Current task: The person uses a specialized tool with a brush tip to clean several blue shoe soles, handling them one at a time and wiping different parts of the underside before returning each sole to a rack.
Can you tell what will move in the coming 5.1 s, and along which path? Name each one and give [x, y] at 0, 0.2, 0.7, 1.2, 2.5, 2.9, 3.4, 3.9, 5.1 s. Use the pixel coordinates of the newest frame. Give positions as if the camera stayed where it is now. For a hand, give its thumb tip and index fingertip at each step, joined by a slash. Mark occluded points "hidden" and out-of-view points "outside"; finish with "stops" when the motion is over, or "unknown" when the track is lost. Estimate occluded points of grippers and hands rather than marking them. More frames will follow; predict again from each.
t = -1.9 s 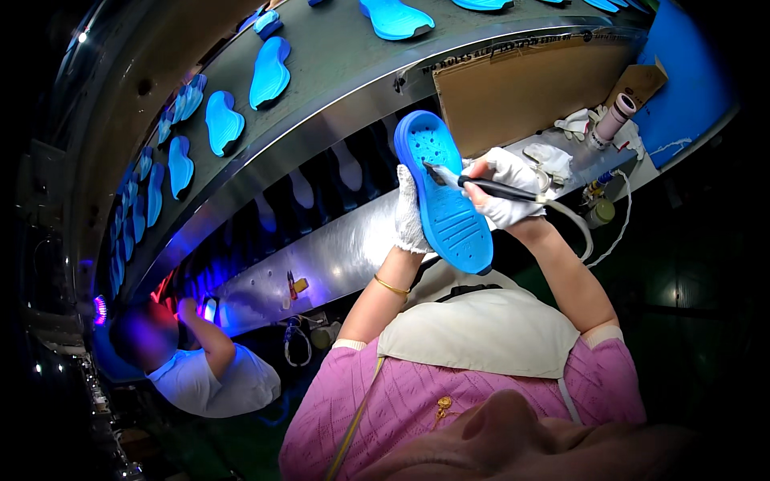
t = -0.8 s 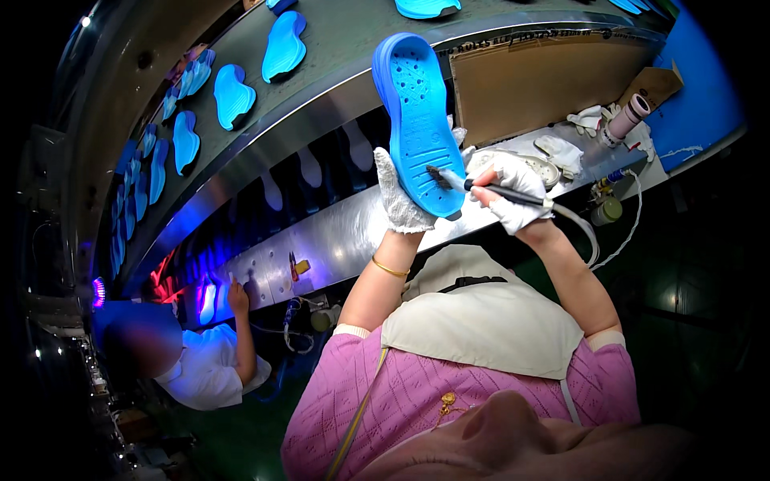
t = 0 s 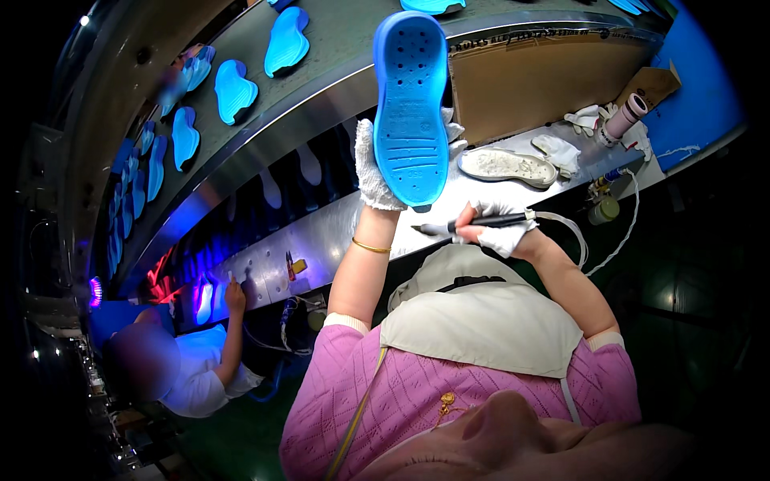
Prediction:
black-handled brush tool with hose: [474, 222] [480, 207] [483, 200] [495, 189] [477, 167] [490, 138] [493, 164] [518, 172] [492, 160]
blue shoe sole: [411, 111] [420, 114] [465, 156] [467, 170] [449, 161] [450, 165] [438, 154] [359, 13] [372, 13]
blue shoe sole: [286, 41] [286, 41] [286, 41] [286, 41] [286, 41] [286, 41] [286, 41] [286, 41] [260, 181]
left hand: [359, 121]/[427, 100] [367, 115]/[434, 105] [433, 125]/[455, 142] [452, 138]/[469, 159] [403, 160]/[444, 154] [405, 163]/[455, 160] [394, 150]/[434, 144] [318, 29]/[374, 10] [150, 180]/[187, 183]
right hand: [462, 234]/[465, 230] [467, 221]/[473, 210] [474, 223]/[472, 214] [490, 210]/[490, 202] [460, 161]/[464, 158] [477, 141]/[479, 137] [485, 170]/[477, 164] [507, 177]/[513, 173] [480, 166]/[486, 153]

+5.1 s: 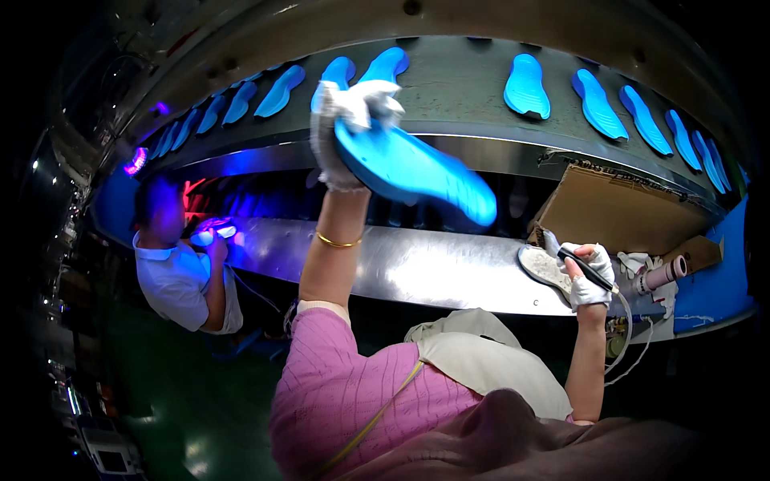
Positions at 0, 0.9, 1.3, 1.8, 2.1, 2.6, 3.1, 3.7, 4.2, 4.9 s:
black-handled brush tool with hose: [577, 261] [523, 254] [530, 270] [534, 288] [524, 288] [507, 298] [530, 298] [535, 305] [543, 303] [558, 297]
blue shoe sole: [415, 172] [490, 281] [483, 280] [473, 301] [470, 276] [459, 238] [464, 223] [536, 241] [519, 254] [488, 275]
left hand: [326, 96]/[365, 126] [464, 228]/[502, 226] [456, 219]/[508, 228] [441, 244]/[490, 260] [433, 239]/[492, 253] [400, 231]/[479, 207] [400, 220]/[488, 187] [518, 203]/[550, 224] [536, 210]/[542, 226] [480, 232]/[512, 251]
right hand: [567, 262]/[576, 254] [517, 250]/[524, 237] [515, 267]/[523, 257] [519, 283]/[528, 276] [510, 285]/[517, 281] [492, 299]/[497, 290] [519, 302]/[524, 294] [520, 313]/[522, 310] [526, 310]/[530, 307] [549, 298]/[561, 288]

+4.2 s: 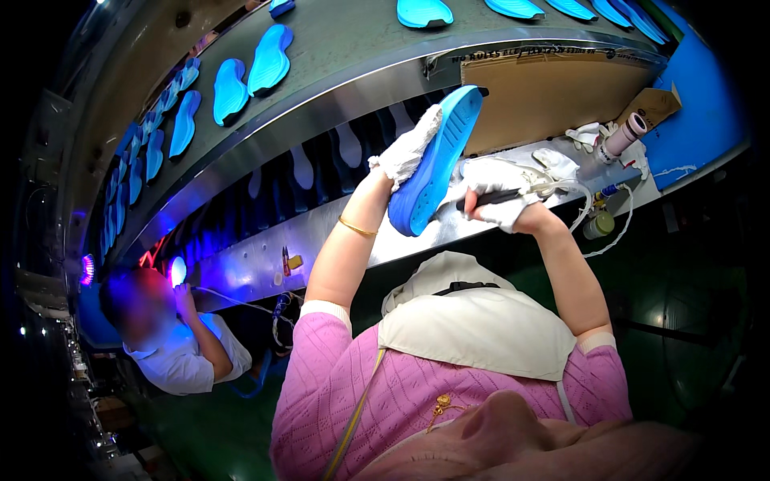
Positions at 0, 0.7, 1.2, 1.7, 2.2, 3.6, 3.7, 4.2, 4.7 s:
black-handled brush tool with hose: [484, 200] [496, 187] [488, 197] [478, 210] [496, 188] [467, 212] [465, 219] [471, 208] [501, 207]
blue shoe sole: [437, 162] [417, 195] [457, 195] [439, 179] [438, 158] [436, 132] [443, 135] [466, 163] [464, 188]
left hand: [437, 113]/[455, 126] [394, 159]/[435, 163] [417, 164]/[458, 162] [393, 151]/[445, 144] [377, 164]/[445, 144] [380, 124]/[446, 122] [390, 120]/[449, 125] [437, 132]/[458, 149] [450, 149]/[465, 170]
right hand: [470, 213]/[471, 209] [486, 192]/[495, 177] [471, 195]/[479, 183] [464, 213]/[467, 205] [475, 194]/[480, 188] [456, 221]/[463, 213] [454, 224]/[457, 217] [456, 228]/[455, 219] [491, 229]/[490, 222]

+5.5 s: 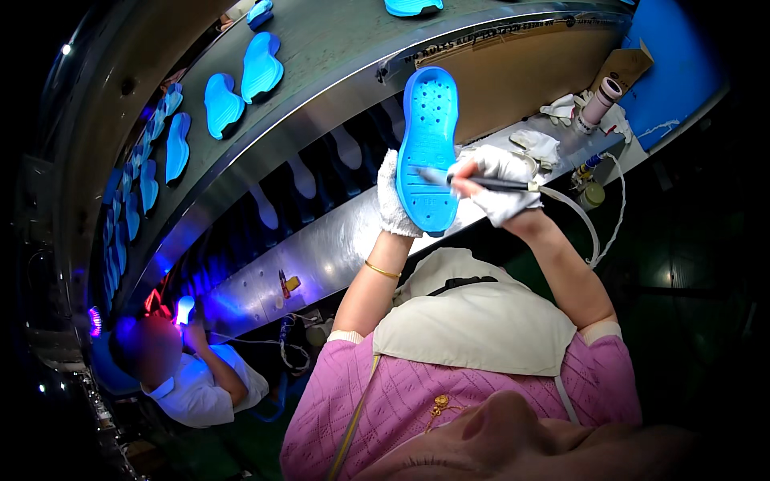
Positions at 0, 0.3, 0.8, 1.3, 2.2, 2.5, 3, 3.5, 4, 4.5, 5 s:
black-handled brush tool with hose: [481, 183] [464, 198] [484, 147] [472, 182] [485, 174] [497, 169] [482, 185] [433, 178] [433, 206] [452, 228] [436, 225]
blue shoe sole: [428, 150] [419, 155] [422, 169] [398, 151] [300, 24] stops
blue shoe sole: [261, 67] [261, 67] [261, 67] [261, 67] [260, 60] [235, 102] [388, 224] [429, 207] [412, 206] [410, 198] [352, 160]
left hand: [388, 151]/[434, 140] [383, 160]/[428, 151] [387, 167]/[437, 165] [369, 152]/[413, 144] [273, 91]/[260, 82] [187, 129]/[202, 123] [328, 166]/[384, 154] [363, 171]/[411, 153] [348, 168]/[410, 153] [366, 191]/[421, 182] [301, 187]/[381, 131]
right hand: [454, 200]/[455, 195] [441, 217]/[442, 208] [465, 157]/[471, 151] [468, 177]/[467, 170] [471, 182]/[478, 170] [480, 177]/[486, 167] [464, 192]/[474, 179] [420, 176]/[426, 166] [424, 214]/[425, 204] [439, 231]/[442, 223] [427, 232]/[430, 225]

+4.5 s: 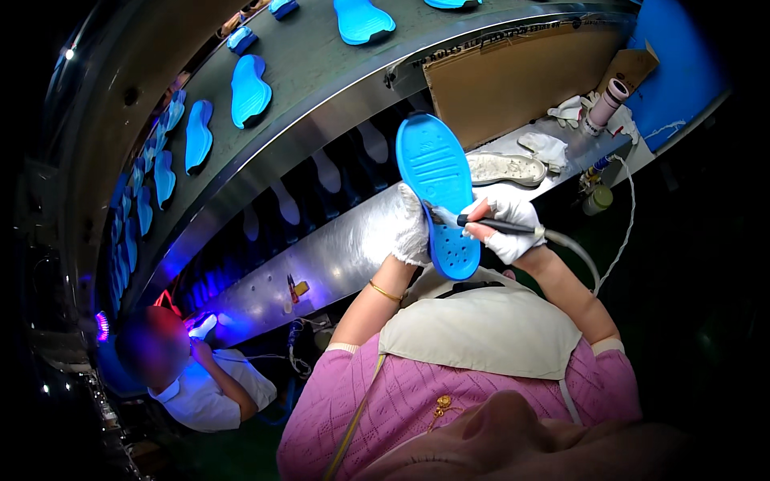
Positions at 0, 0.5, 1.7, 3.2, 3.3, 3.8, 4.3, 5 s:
black-handled brush tool with hose: [485, 222] [472, 219] [480, 207] [471, 215] [471, 209] [467, 232] [469, 233] [473, 224]
blue shoe sole: [439, 195] [385, 157] [438, 154] [431, 192] [430, 188] [408, 184] [409, 154] [402, 148]
left hand: [400, 186]/[449, 180] [335, 181]/[416, 128] [437, 118]/[453, 134] [387, 164]/[438, 150] [383, 163]/[435, 148] [356, 162]/[413, 142] [364, 174]/[426, 137] [349, 163]/[414, 130]
right hand: [472, 226]/[475, 218] [463, 225]/[466, 218] [471, 220]/[471, 215] [456, 216]/[458, 204] [460, 215]/[461, 205] [454, 236]/[456, 229] stops

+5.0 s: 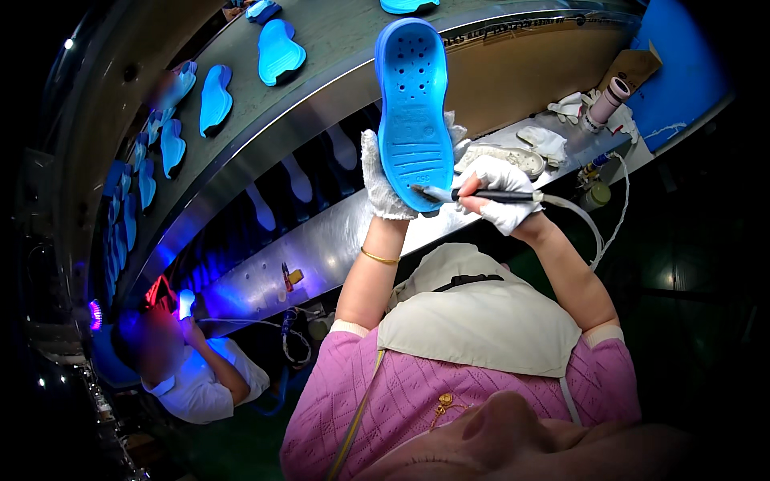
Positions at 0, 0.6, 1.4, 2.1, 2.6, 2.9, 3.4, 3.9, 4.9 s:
black-handled brush tool with hose: [479, 195] [465, 196] [486, 177] [510, 142] [507, 166] [508, 156] [503, 176] [500, 156] [422, 201]
blue shoe sole: [414, 117] [437, 121] [465, 162] [451, 157] [414, 122] [330, 16] [322, 11] stops
blue shoe sole: [280, 52] [280, 52] [280, 52] [280, 52] [280, 52] [280, 52] [277, 41] [304, 214] [400, 202]
left hand: [361, 132]/[424, 106] [392, 107]/[438, 114] [441, 127]/[458, 146] [409, 141]/[461, 147] [372, 115]/[425, 108] [304, 40]/[359, 20] [301, 74]/[290, 65] [199, 151]/[238, 179] [338, 168]/[402, 147]
right hand: [466, 208]/[468, 201] [456, 206]/[455, 199] [484, 199]/[484, 189] [497, 142]/[502, 138] [496, 166]/[499, 159] [494, 164]/[502, 156] [487, 182]/[493, 173] [489, 160]/[496, 146] [412, 197]/[415, 186]

